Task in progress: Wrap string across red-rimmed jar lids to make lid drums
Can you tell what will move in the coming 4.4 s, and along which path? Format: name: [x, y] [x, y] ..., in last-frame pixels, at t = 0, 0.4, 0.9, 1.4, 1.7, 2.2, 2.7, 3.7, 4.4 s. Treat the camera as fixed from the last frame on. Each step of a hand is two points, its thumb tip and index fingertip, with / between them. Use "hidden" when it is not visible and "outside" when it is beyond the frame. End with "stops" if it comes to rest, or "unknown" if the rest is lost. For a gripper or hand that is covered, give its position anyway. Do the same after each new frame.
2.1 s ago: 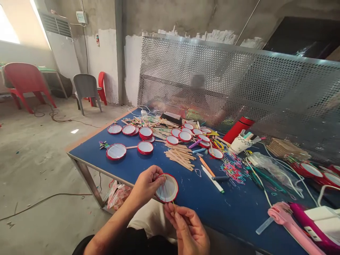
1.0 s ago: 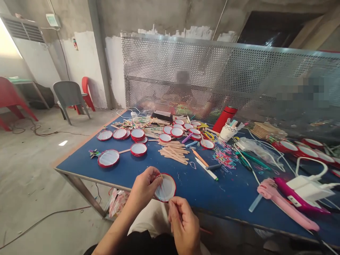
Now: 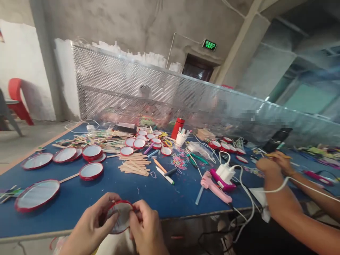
red-rimmed white jar lid: [119, 217] [117, 217] [116, 218] [120, 221] [118, 228] [111, 231] [111, 231] [118, 225] [117, 222]
purple rubber band: hidden hidden hidden [184, 175] [156, 183] [118, 206] [120, 203] [123, 217] [123, 218]
left hand: [122, 209]/[122, 204] [124, 202]/[122, 209] [124, 205]/[124, 205] [123, 211]/[123, 211] [121, 210]/[121, 215] [119, 209]/[115, 210] [119, 211]/[115, 217] [120, 208]/[117, 210] [120, 204]/[115, 208]
right hand: [129, 208]/[126, 211] [169, 176]/[168, 180] [184, 167]/[186, 165] [183, 172]/[185, 176] [158, 179]/[160, 184] [124, 202]/[123, 210] [127, 194]/[125, 201] [130, 229]/[124, 236] [133, 229]/[128, 235]

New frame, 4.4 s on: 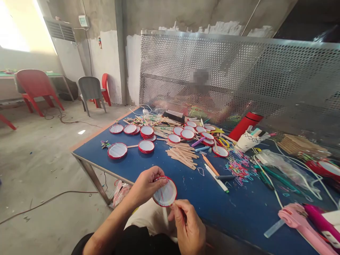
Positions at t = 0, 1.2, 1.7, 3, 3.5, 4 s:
red-rimmed white jar lid: [164, 191] [163, 193] [163, 189] [164, 197] [164, 164] [149, 163]
purple rubber band: [169, 191] [165, 181] hidden hidden hidden hidden
left hand: [168, 178]/[163, 180] [162, 183]/[162, 183] [165, 177]/[160, 178] [164, 190]/[163, 183] [169, 185]/[160, 193] [169, 191]/[168, 191]
right hand: [178, 205]/[172, 206] [170, 183]/[166, 189] [175, 197]/[172, 204] [168, 187]/[167, 185] [168, 158]/[168, 159] [152, 155]/[151, 145]

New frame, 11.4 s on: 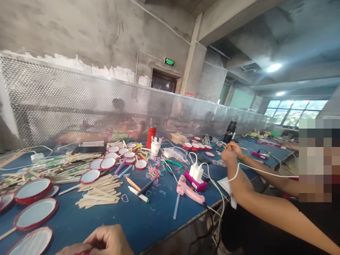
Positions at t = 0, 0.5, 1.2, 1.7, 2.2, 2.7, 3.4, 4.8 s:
light blue rubber band: hidden hidden [96, 234] outside outside outside hidden outside

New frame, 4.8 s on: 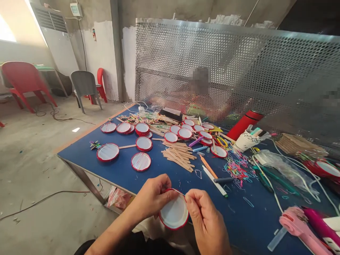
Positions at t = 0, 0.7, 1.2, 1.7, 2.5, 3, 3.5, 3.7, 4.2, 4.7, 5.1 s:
red-rimmed white jar lid: [174, 210] [172, 195] [170, 192] [173, 196] [174, 197] [173, 194] [173, 191] [174, 193] [170, 207] stops
light blue rubber band: [179, 193] [170, 199] [169, 201] hidden hidden hidden hidden hidden hidden hidden hidden
light blue rubber band: hidden hidden hidden hidden hidden hidden [250, 197] [249, 196] [185, 183] [175, 187] [176, 185]
left hand: [178, 192]/[167, 192] [166, 181]/[163, 185] [164, 179]/[162, 182] [168, 182]/[165, 184] [173, 184]/[172, 184] [174, 184]/[172, 186] [173, 179]/[171, 182] [173, 180]/[171, 185] [172, 191]/[166, 196] [171, 189]/[170, 189] [173, 194]/[174, 179]
right hand: [187, 195]/[184, 201] [176, 212]/[170, 217] [175, 220]/[170, 216] [198, 220]/[191, 213] [182, 183]/[175, 182] [244, 174]/[247, 168] [261, 180]/[265, 171] [257, 175]/[260, 168] [189, 184]/[187, 190] [176, 191]/[171, 192] [179, 188]/[177, 190]

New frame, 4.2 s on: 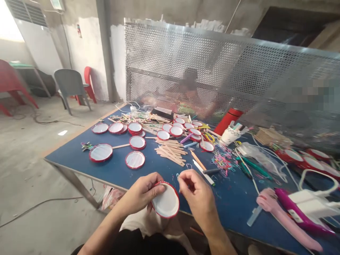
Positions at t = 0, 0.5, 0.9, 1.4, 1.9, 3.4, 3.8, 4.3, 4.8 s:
red-rimmed white jar lid: [165, 200] [165, 200] [165, 201] [163, 203] [165, 201] [166, 190] [164, 194] [162, 191] [163, 186]
light blue rubber band: [178, 176] [170, 181] [170, 179] [169, 183] [169, 181] [167, 189] hidden hidden hidden
left hand: [166, 185]/[161, 191] [166, 183]/[165, 184] [168, 187]/[168, 174] [168, 188]/[165, 189] [168, 186]/[165, 185] [163, 181]/[163, 179] [165, 188]/[167, 183] [166, 186]/[167, 181] [166, 177]/[164, 172]
right hand: [182, 178]/[180, 183] [170, 185]/[166, 186] [173, 182]/[171, 184] [173, 179]/[171, 186] [179, 176]/[179, 184] [181, 214]/[174, 207] [167, 183]/[164, 186] [169, 179]/[163, 185] [231, 163]/[224, 162]

